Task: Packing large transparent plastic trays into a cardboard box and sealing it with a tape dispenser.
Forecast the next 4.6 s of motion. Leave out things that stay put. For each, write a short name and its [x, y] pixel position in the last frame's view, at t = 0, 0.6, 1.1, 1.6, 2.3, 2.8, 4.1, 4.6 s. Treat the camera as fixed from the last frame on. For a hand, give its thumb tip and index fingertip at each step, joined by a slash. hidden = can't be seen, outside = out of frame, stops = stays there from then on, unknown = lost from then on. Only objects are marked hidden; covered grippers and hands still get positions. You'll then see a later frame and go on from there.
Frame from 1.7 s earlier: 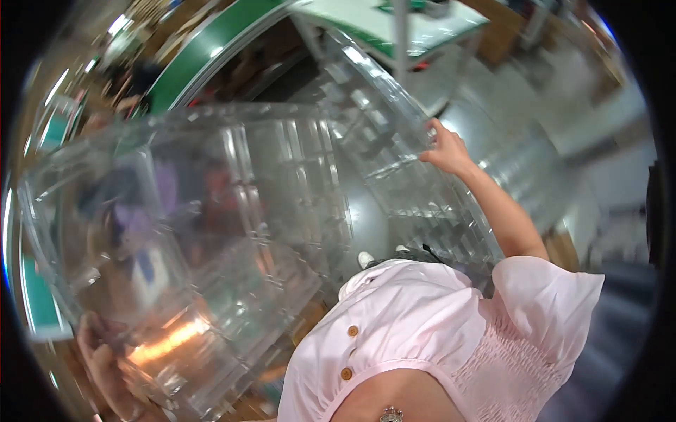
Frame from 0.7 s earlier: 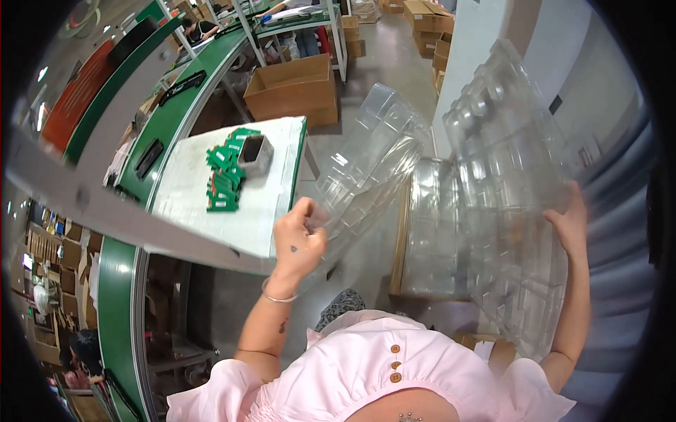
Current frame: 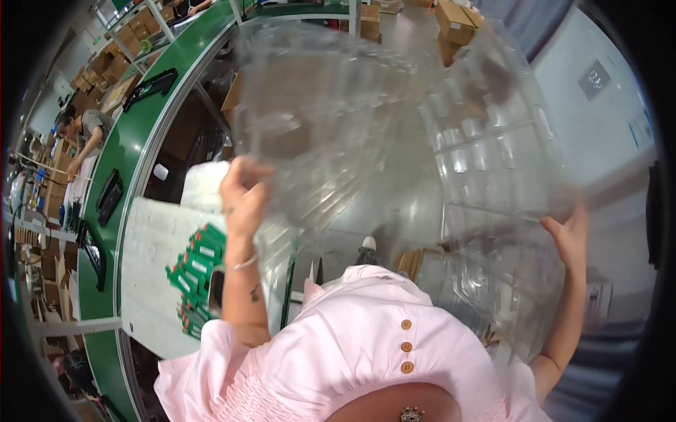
large clear plastic tray: [496, 195] [321, 20] [273, 51] [277, 89] [288, 121] [282, 109] hidden hidden
large clear plastic tray: [317, 132] [216, 112] [220, 103] [253, 108] [271, 159] [257, 139] [287, 59] [282, 80]
left hand: [261, 186]/[262, 171] [203, 131]/[197, 128] [222, 111]/[216, 109] [252, 94]/[245, 100] [256, 124]/[264, 134] [235, 104]/[218, 118] [339, 62]/[334, 57] [337, 83]/[333, 80]
right hand: [549, 215]/[561, 182] [329, 6]/outside [260, 39]/[254, 36] [287, 74]/[280, 74] [302, 114]/[296, 103] [301, 103]/[300, 103] [279, 46]/[278, 49] [287, 65]/[284, 65]

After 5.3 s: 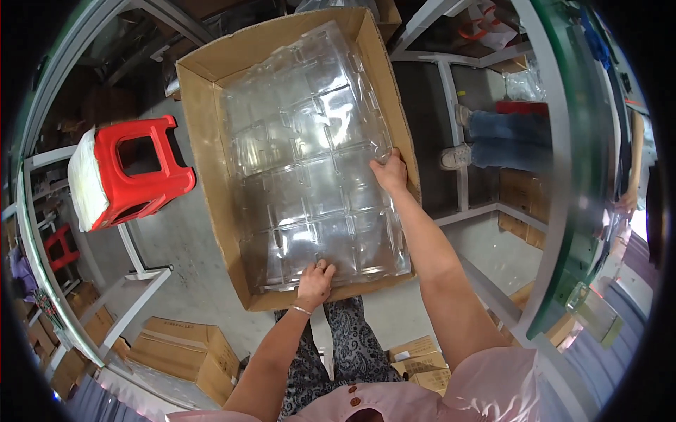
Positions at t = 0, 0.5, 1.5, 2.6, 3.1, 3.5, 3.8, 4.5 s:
large clear plastic tray: [315, 169] [302, 164] [312, 165] [285, 170] [247, 251] stops
cardboard box full of clear trays: [180, 364] [180, 364] [180, 364] [180, 364] [180, 364] [180, 364] [183, 371] [192, 370]
left hand: [327, 280]/[330, 271] [328, 255]/[330, 246] [291, 201]/[280, 165] [299, 200]/[289, 179] [222, 355]/[219, 350] [211, 402]/[215, 406] [209, 397]/[214, 401] [234, 402]/[237, 402]
right hand: [371, 160]/[390, 152] [358, 161]/[377, 149] [358, 194]/[378, 174] [367, 228]/[371, 202] [345, 233]/[340, 223] [189, 338]/[181, 329] [168, 361]/[157, 348] [199, 362]/[195, 348]

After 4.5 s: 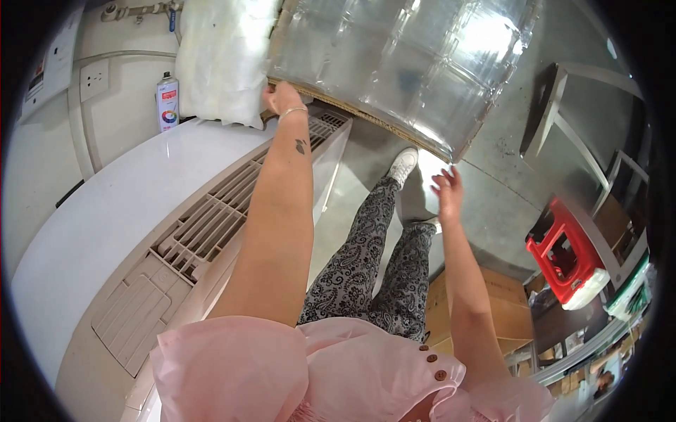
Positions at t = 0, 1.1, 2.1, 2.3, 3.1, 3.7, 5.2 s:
large clear plastic tray: [407, 53] [443, 73] [459, 184] [448, 180] [460, 325] [464, 320] [474, 278]
cardboard box full of clear trays: [401, 63] [439, 91] [444, 199] stops
left hand: [277, 85]/[270, 82] [387, 137]/[388, 139] [356, 228]/[356, 223] [356, 193]/[344, 181] [422, 300]/[430, 289] [468, 282]/[472, 275] [476, 247]/[484, 247]
right hand: [442, 171]/[453, 164] [500, 177]/[499, 171] [446, 271]/[449, 270] [461, 256]/[473, 255] [418, 349]/[423, 350] [433, 344]/[437, 344] [423, 282]/[424, 283]

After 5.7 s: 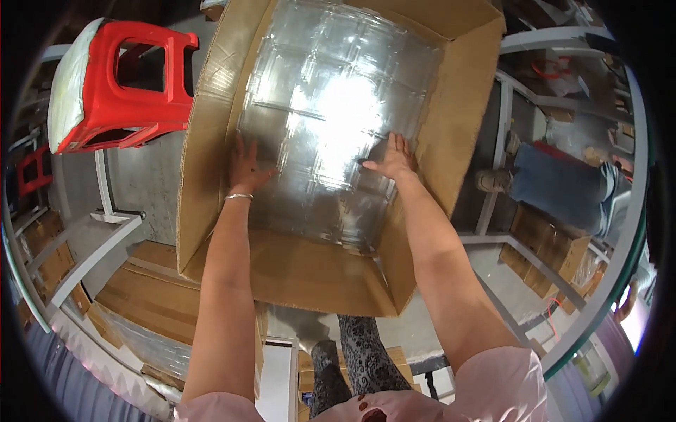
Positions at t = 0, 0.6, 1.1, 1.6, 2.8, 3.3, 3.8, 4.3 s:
large clear plastic tray: [333, 121] [273, 219] [273, 219] hidden hidden hidden hidden hidden
cardboard box full of clear trays: [169, 316] [169, 316] [214, 331] [171, 226] [245, 249] [298, 269] [295, 261] [309, 254]
left hand: [273, 167]/[258, 138] [281, 336]/[274, 325] [352, 391]/[352, 387] [412, 368]/[414, 363] [453, 367]/[453, 361] [441, 358]/[438, 354] [468, 347]/[467, 343] [505, 310]/[505, 304]
right hand: [371, 159]/[397, 129] [279, 279]/[261, 267] [267, 339]/[254, 339] [212, 248]/[212, 242] [313, 273]/[315, 268] [361, 287]/[363, 283] [378, 276]/[381, 272] [383, 264]/[384, 259]

